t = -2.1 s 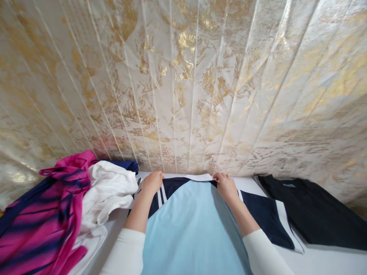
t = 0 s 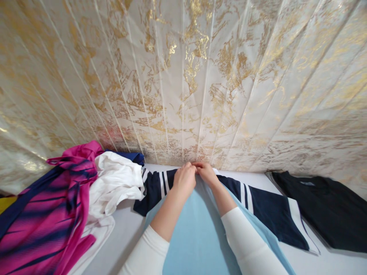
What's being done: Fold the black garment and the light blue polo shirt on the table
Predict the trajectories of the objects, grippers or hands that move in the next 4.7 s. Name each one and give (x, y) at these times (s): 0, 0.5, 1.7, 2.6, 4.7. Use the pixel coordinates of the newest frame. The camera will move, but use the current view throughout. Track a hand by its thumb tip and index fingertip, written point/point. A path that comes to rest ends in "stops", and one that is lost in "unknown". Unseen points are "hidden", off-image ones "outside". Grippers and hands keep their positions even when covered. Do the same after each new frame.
light blue polo shirt: (195, 225) (207, 224) (220, 225) (217, 225) (207, 218)
left hand: (188, 175)/(192, 172) (205, 184)/(202, 175) (222, 170)/(220, 167) (218, 169)/(221, 168) (304, 253)/(279, 214)
right hand: (194, 169)/(190, 166) (220, 170)/(220, 170) (240, 188)/(235, 183) (253, 183)/(254, 188) (296, 187)/(296, 191)

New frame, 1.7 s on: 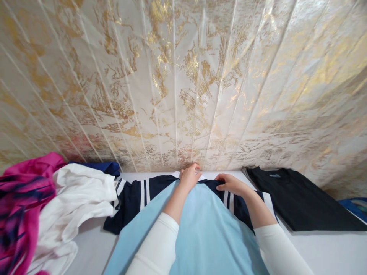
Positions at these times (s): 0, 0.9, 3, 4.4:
light blue polo shirt: (201, 229) (198, 229) (189, 224) (188, 224)
left hand: (201, 173)/(200, 169) (197, 172)/(201, 170) (270, 243)/(251, 209) (164, 206)/(161, 187)
right hand: (218, 189)/(214, 184) (231, 182)/(232, 186) (265, 181)/(265, 185) (210, 198)/(214, 184)

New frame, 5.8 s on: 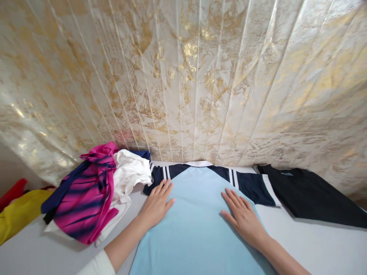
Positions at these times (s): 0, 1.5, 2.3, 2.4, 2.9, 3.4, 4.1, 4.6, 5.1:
light blue polo shirt: (198, 218) (200, 256) (205, 253) (204, 256) (204, 252) (204, 253) (202, 255) outside (201, 250)
left hand: (174, 200)/(173, 185) (172, 244)/(174, 217) outside/(171, 256) outside/(171, 253) outside/(168, 262) outside/(164, 261) outside/(174, 258) outside outside
right hand: (222, 212)/(222, 194) (224, 257)/(218, 225) outside/(240, 259) outside/(246, 252) outside/(227, 264) outside outside/(238, 256) unknown

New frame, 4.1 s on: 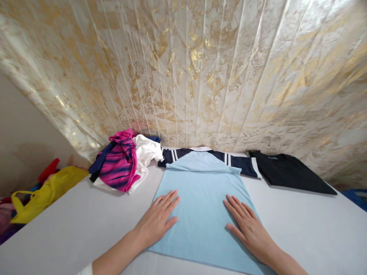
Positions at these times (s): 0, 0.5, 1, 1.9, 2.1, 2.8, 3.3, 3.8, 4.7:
light blue polo shirt: (200, 200) (200, 212) (199, 196) (197, 177) (197, 177) (198, 177) (204, 176) (204, 178) (204, 181)
left hand: (176, 218)/(182, 198) outside/(173, 253) (182, 243)/(190, 218) (189, 152)/(187, 154) (190, 156)/(189, 155) (189, 150)/(188, 153) (210, 153)/(210, 153) (211, 149)/(209, 151) unknown

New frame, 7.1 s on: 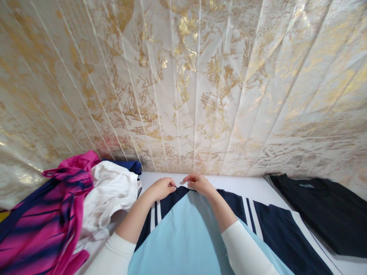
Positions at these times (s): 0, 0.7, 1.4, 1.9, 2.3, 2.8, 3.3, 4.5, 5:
light blue polo shirt: (192, 233) (194, 233) (193, 235) (195, 235) (194, 237) (193, 238) (194, 239) stops
left hand: (174, 189)/(175, 190) (154, 193)/(151, 195) (166, 210)/(169, 207) (160, 193)/(159, 197) (169, 208)/(169, 209) (160, 192)/(159, 196) (162, 196)/(163, 200) (156, 204)/(158, 209) (158, 204)/(160, 206)

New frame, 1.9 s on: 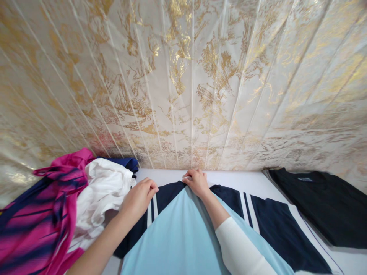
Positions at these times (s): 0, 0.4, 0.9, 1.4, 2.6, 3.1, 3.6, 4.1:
left hand: (156, 190)/(156, 194) (166, 205)/(166, 206) (157, 189)/(156, 193) (159, 193)/(160, 197) (153, 201)/(155, 206) (154, 201)/(157, 203) (156, 202)/(158, 206) (155, 188)/(153, 196)

